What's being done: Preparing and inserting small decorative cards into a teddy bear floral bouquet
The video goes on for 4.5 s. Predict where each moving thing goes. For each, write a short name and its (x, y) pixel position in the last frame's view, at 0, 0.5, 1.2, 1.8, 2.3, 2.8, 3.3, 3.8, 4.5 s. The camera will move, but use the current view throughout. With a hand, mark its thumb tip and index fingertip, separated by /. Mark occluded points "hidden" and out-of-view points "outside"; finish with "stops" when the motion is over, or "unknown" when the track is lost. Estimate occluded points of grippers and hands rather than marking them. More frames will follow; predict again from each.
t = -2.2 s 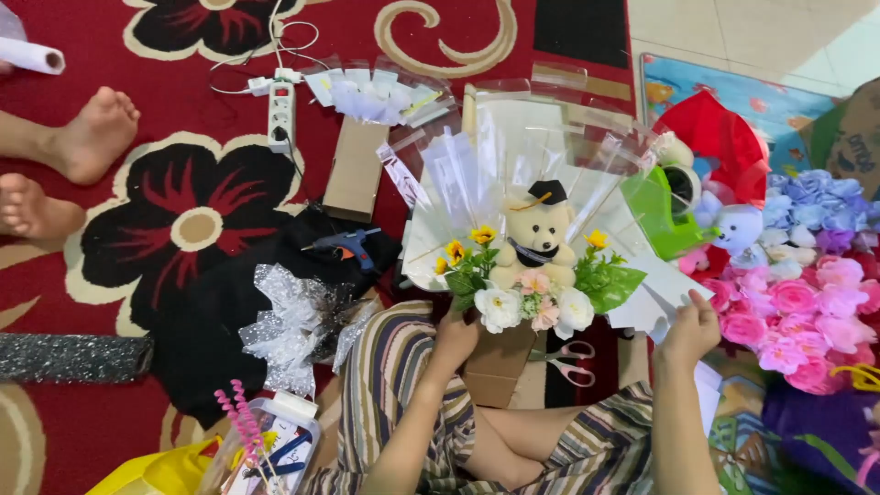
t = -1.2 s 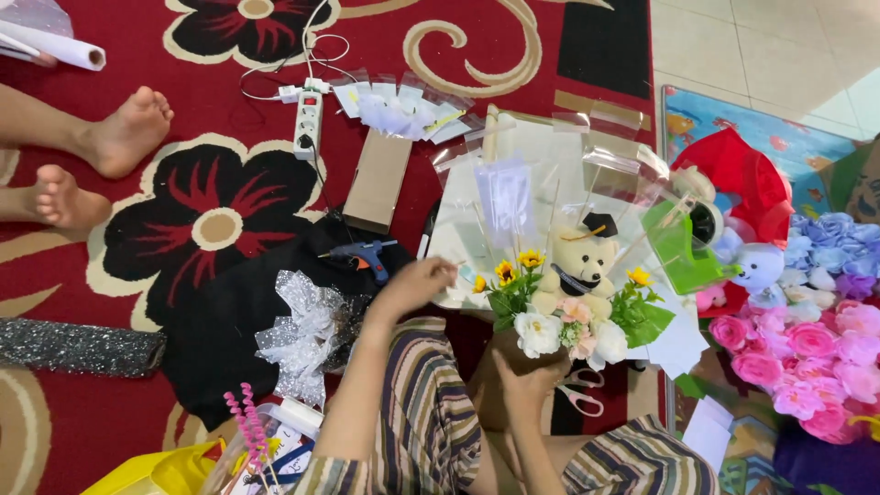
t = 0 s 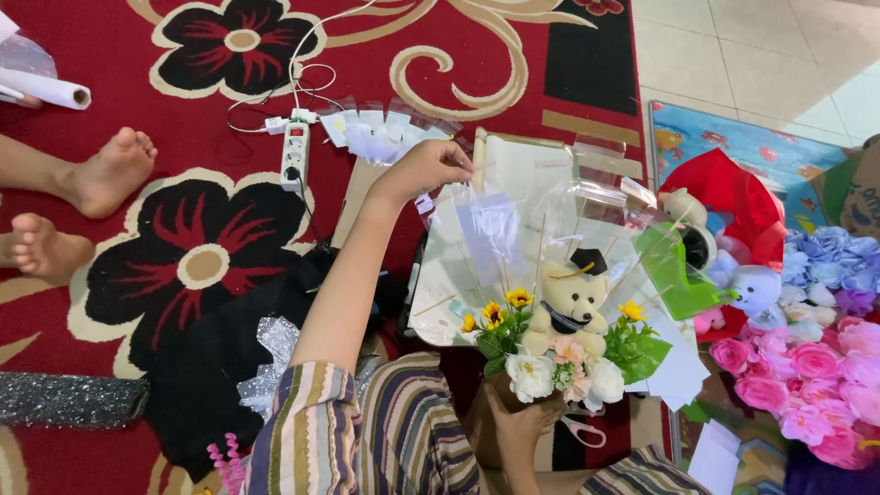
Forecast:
left hand: (470, 175)/(471, 174) (472, 175)/(471, 191) (483, 175)/(465, 201) (487, 189)/(475, 202) (472, 201)/(479, 202) (473, 202)/(474, 204) (492, 187)/(474, 210) (488, 155)/(469, 195) (482, 160)/(473, 192)

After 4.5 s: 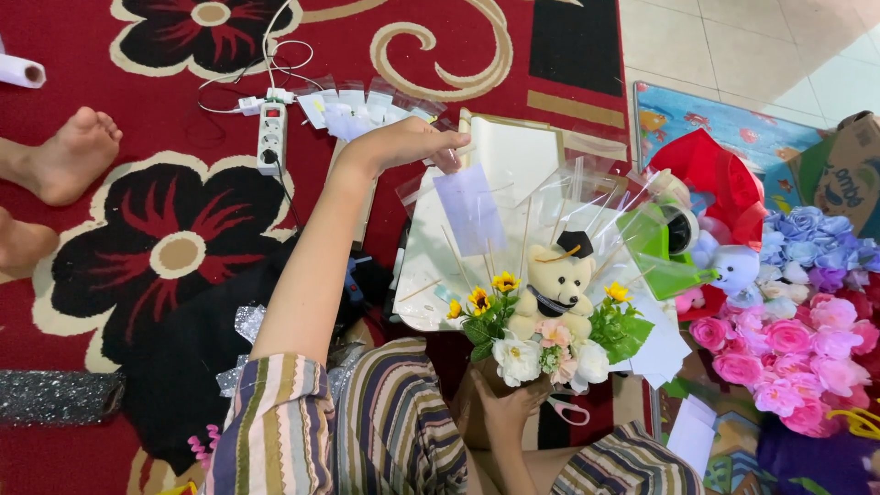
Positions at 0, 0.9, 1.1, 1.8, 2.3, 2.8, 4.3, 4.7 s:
single white paper card: (469, 210) (471, 207) (472, 209) (469, 209) (463, 186) (427, 112) (702, 415) hidden
left hand: (470, 137)/(460, 172) (451, 177)/(462, 174) (466, 174)/(472, 175) (472, 116)/(467, 175) (458, 79)/(461, 152) (392, 47)/(409, 72) (684, 477)/(677, 427) (652, 488)/(662, 474)
right hand: (473, 374)/(557, 376) (473, 376)/(554, 374) (473, 377)/(553, 374) (474, 376)/(554, 372) (474, 375)/(550, 381) (473, 375)/(550, 373) (709, 420)/(710, 403) (665, 331)/(695, 307)

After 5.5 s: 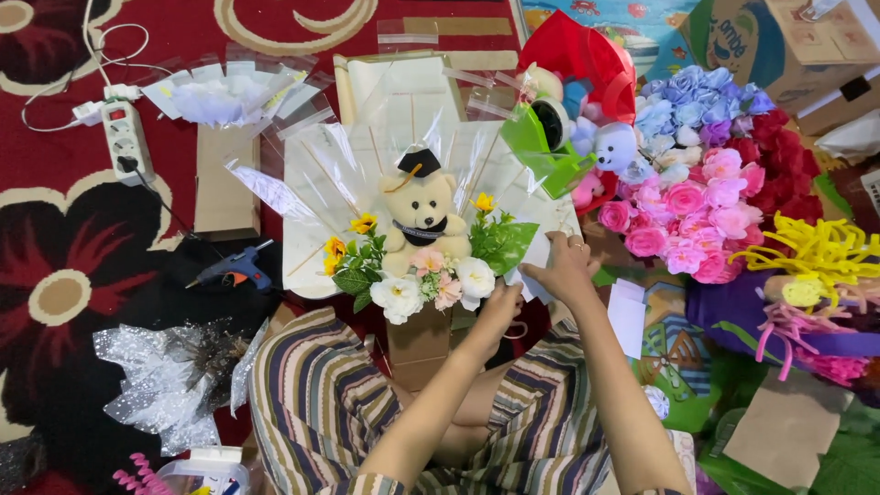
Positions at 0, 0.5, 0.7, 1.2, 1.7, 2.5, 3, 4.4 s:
stack of white paper cards: (536, 267) (534, 279) (534, 291) (527, 307) (492, 379) (502, 342) (587, 278) (572, 232)
left hand: (525, 278)/(508, 278) (539, 252)/(514, 277) (551, 275)/(521, 281) (543, 293)/(512, 305) (486, 386)/(488, 375) (499, 353)/(495, 338) (499, 346)/(506, 339) (500, 392)/(513, 370)
right hand: (519, 269)/(549, 237) (527, 260)/(544, 247) (534, 272)/(559, 257) (580, 275)/(564, 275) (534, 262)/(519, 268) (567, 284)/(569, 275) (596, 290)/(598, 292) (563, 242)/(586, 223)

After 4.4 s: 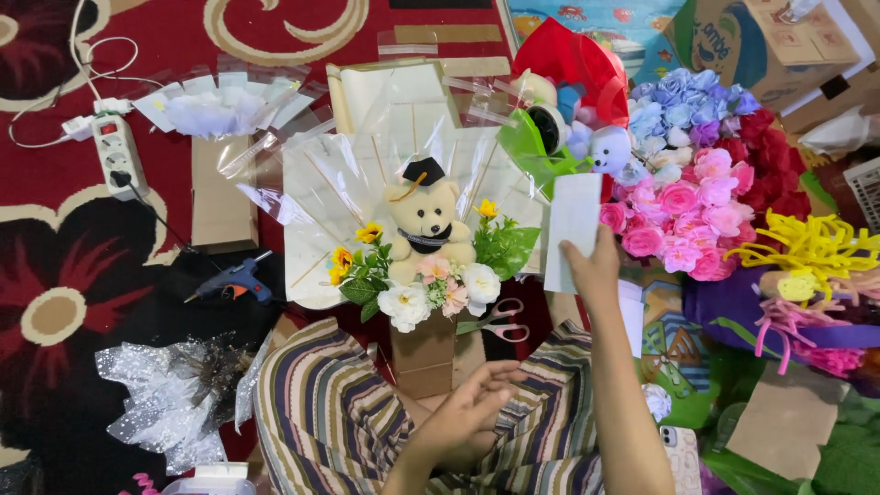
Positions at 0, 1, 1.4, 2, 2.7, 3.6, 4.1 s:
stack of white paper cards: (572, 232) (430, 349) (408, 350) (424, 346) (427, 347) stops
left hand: (512, 395)/(522, 373) (439, 361)/(451, 329) (416, 348)/(436, 326) (439, 348)/(443, 332) (458, 358)/(450, 337) (440, 351)/(440, 338) (446, 349)/(452, 340)
right hand: (565, 243)/(586, 224) (470, 354)/(481, 353) (573, 336)/(584, 329) (464, 369)/(473, 349) (459, 369)/(458, 357) (474, 367)/(471, 366) (467, 364)/(475, 348)

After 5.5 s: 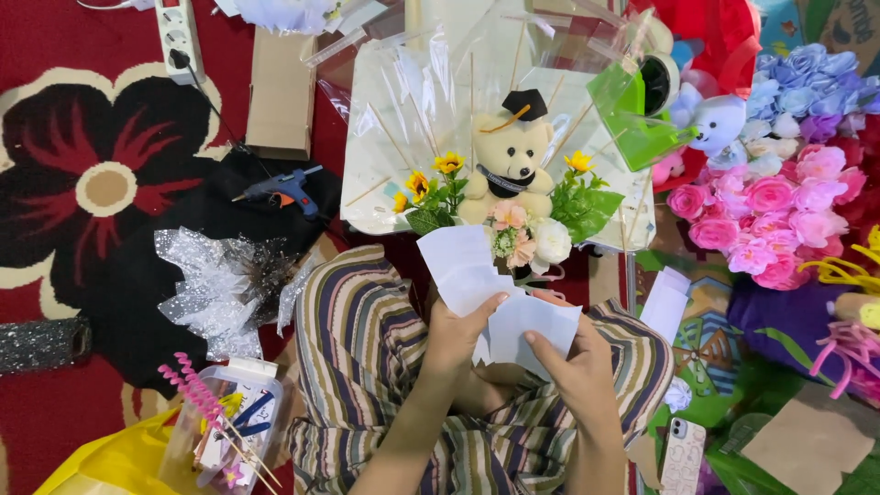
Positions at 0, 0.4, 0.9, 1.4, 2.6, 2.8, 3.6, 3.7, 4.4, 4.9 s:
stack of white paper cards: (492, 302) (502, 305) (478, 290) (587, 311) (511, 313) (502, 309) (506, 309) (506, 308) (503, 303) (631, 296)
left hand: (501, 295)/(495, 279) (500, 294)/(501, 285) (492, 297)/(485, 276) (480, 290)/(494, 280) (511, 309)/(507, 300) (503, 303)/(496, 292) (510, 318)/(506, 299) (511, 317)/(502, 302) (508, 323)/(503, 300) (462, 288)/(470, 271)
right hand: (528, 333)/(531, 300) (540, 322)/(542, 307) (597, 357)/(599, 321) (597, 321)/(607, 280) (537, 342)/(537, 324) (516, 345)/(527, 321) (519, 341)/(516, 331) (518, 336)/(516, 327) (513, 334)/(512, 326) (643, 299)/(653, 273)

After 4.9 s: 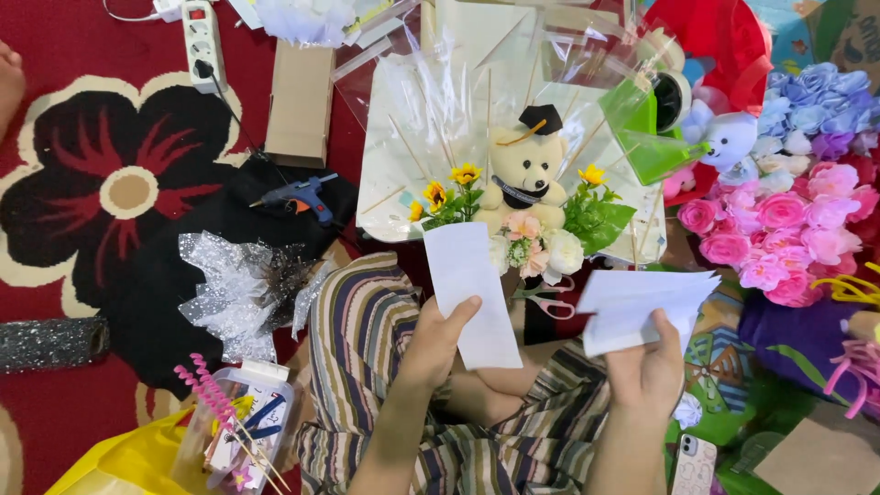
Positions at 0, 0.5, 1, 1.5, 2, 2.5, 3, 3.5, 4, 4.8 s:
stack of white paper cards: (643, 309) (517, 326) (555, 323) (639, 301) (650, 228) (668, 251) (506, 301) (534, 315) (537, 340) (542, 319)
left hand: (476, 298)/(483, 282) (504, 314)/(501, 301) (499, 314)/(522, 314) (515, 319)/(520, 301) (400, 279)/(404, 266) (453, 287)/(464, 271) (534, 295)/(542, 242) (540, 337)/(547, 318) (544, 343)/(544, 351) (563, 331)/(564, 316)
right hand: (654, 313)/(664, 287) (527, 338)/(535, 314) (562, 325)/(580, 295) (643, 311)/(651, 292) (648, 239)/(663, 230) (652, 255)/(678, 236) (575, 319)/(533, 292) (607, 333)/(575, 293) (539, 345)/(549, 292) (568, 339)/(583, 321)

